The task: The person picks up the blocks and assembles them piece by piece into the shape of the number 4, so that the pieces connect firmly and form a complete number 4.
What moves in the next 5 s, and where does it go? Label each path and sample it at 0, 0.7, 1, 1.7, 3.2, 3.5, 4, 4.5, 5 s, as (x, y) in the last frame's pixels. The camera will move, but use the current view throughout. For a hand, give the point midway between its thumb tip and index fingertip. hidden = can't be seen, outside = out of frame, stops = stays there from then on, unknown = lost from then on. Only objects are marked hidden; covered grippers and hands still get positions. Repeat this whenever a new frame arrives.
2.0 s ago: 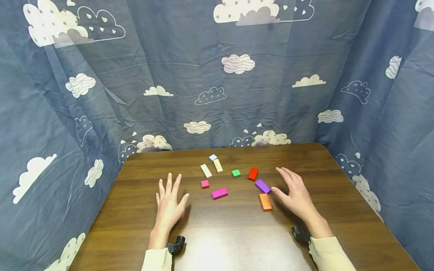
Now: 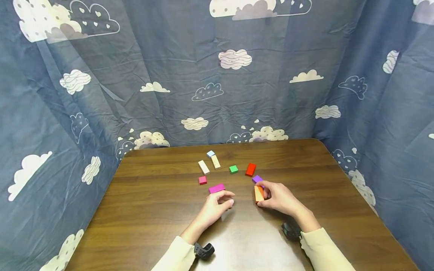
orange rectangular block: (259, 194) (240, 197) (238, 199) stops
right hand: (262, 196) (244, 198) (242, 199) (242, 200) (242, 197) (249, 189) (262, 182) stops

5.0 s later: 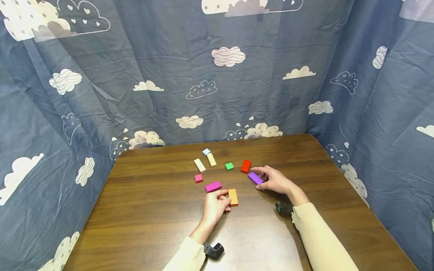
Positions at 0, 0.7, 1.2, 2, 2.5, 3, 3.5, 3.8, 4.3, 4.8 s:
purple rectangular block: (256, 178) (255, 180) (255, 183) (254, 183) (250, 181) (243, 178) (235, 179) (233, 180) (231, 183) (230, 183)
right hand: (260, 178) (260, 180) (261, 182) (260, 183) (257, 181) (249, 178) (242, 180) (239, 181) stops

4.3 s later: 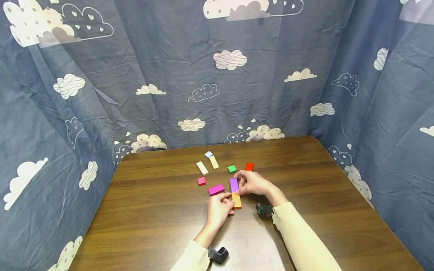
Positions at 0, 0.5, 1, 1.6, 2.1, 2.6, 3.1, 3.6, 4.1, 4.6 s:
right hand: (242, 185) (241, 185) (240, 185) (241, 185) (241, 185) (241, 184) (242, 174) (241, 166) (239, 168) (240, 170)

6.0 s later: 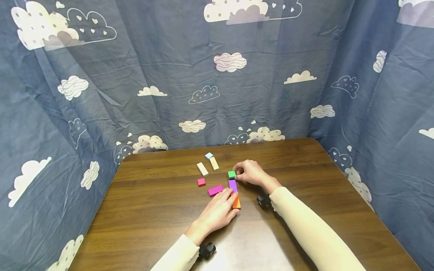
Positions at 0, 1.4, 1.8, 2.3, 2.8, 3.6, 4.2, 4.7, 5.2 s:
right hand: (241, 174) (240, 173) (237, 176) (237, 176) (237, 176) (237, 175) (239, 171) (252, 168) (253, 173)

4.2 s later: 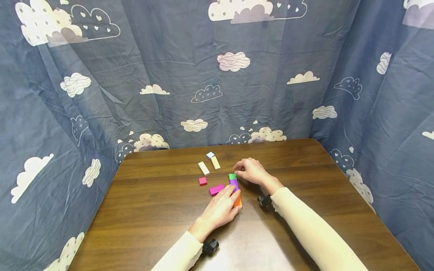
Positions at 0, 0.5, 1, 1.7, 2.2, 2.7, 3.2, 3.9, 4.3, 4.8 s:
red rectangular block: hidden (250, 171) (250, 172) (250, 172) (249, 173) (250, 172) (248, 174) (246, 174) (243, 175) (242, 175)
right hand: (241, 170) (254, 168) (254, 173) (254, 173) (253, 174) (253, 173) (252, 175) (249, 175) stops

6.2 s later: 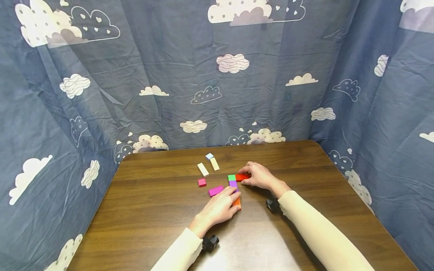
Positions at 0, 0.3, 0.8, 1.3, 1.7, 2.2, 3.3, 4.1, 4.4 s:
magenta rectangular block: (216, 191) (217, 191) (219, 190) (218, 190) (219, 190) (218, 189) (220, 180) stops
left hand: (246, 198) (240, 187) (228, 186) (226, 188) (225, 189) (225, 190) (227, 179) stops
right hand: (246, 178) (247, 177) (242, 186) (241, 194) stops

